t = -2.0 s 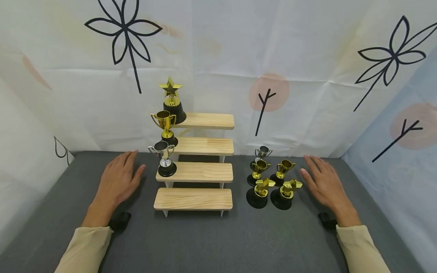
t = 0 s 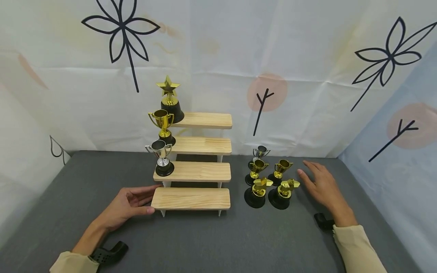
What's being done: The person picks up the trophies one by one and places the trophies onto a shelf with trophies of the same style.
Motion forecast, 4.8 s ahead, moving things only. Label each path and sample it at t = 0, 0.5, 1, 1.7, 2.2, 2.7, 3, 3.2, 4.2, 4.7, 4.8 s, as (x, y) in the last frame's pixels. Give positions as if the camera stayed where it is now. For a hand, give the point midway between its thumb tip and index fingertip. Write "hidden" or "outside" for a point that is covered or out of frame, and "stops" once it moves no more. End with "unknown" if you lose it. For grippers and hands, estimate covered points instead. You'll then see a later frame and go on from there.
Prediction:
gold star trophy with black base: (283, 193) (283, 193) (283, 193) (283, 193) (284, 192) (283, 192) (283, 192) (284, 192) (297, 178) (298, 167) (297, 164)
right hand: (301, 167) (305, 165) (306, 171) (297, 182) (290, 186) (288, 185) (289, 186) (289, 186) (305, 170) (306, 158) (306, 156)

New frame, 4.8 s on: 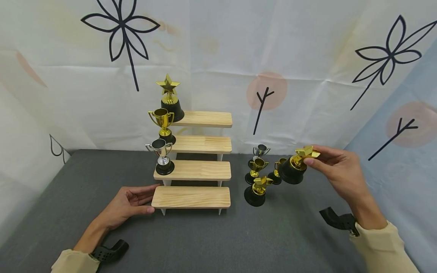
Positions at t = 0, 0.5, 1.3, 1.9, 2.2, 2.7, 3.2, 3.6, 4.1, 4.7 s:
gold star trophy with black base: (297, 163) (288, 148) (266, 135) (252, 126) (245, 124) (234, 117) (222, 112) (215, 109) (207, 106) (203, 106)
right hand: (306, 155) (298, 138) (273, 124) (257, 113) (250, 111) (239, 104) (224, 98) (215, 95) (207, 91) (202, 91)

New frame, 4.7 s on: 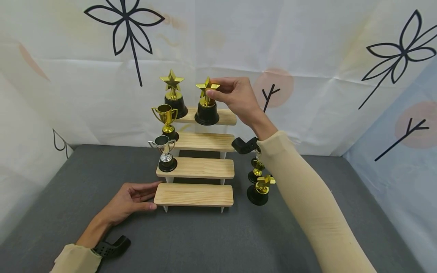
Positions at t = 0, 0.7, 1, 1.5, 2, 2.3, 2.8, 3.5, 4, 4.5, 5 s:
right hand: (206, 87) (203, 83) (202, 83) (201, 83) (201, 82) (207, 82) (220, 84) (242, 99) (252, 111) (260, 125) (267, 141)

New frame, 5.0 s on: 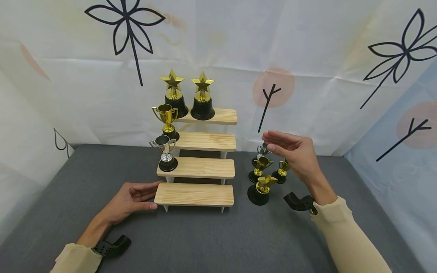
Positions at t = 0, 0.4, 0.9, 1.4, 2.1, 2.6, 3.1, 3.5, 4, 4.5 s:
right hand: (267, 141) (269, 154) (270, 167) (270, 175) (267, 180) (266, 181) (265, 182) (265, 182) (267, 181) (269, 177)

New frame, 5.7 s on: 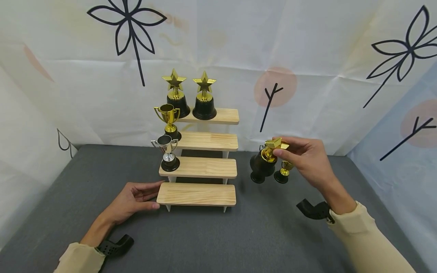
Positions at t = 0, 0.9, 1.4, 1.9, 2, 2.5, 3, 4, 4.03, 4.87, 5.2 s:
gold star trophy with black base: (268, 156) (265, 136) (260, 129) (254, 120) (253, 118) (247, 109) (242, 102) (234, 98) stops
right hand: (274, 146) (270, 124) (265, 117) (259, 106) (257, 104) (250, 95) (244, 88) (235, 83) (235, 82) (231, 83) (231, 84)

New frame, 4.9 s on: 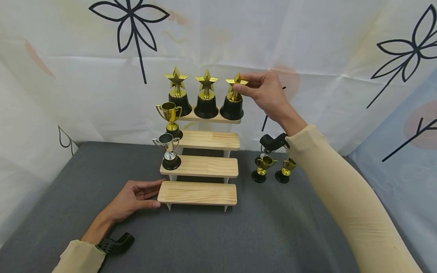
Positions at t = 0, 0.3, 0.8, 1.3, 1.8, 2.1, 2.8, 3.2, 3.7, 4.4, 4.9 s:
right hand: (234, 82) (234, 82) (232, 82) (231, 82) (232, 81) (234, 81) (244, 83) (250, 89) (257, 101) (264, 123) (264, 135)

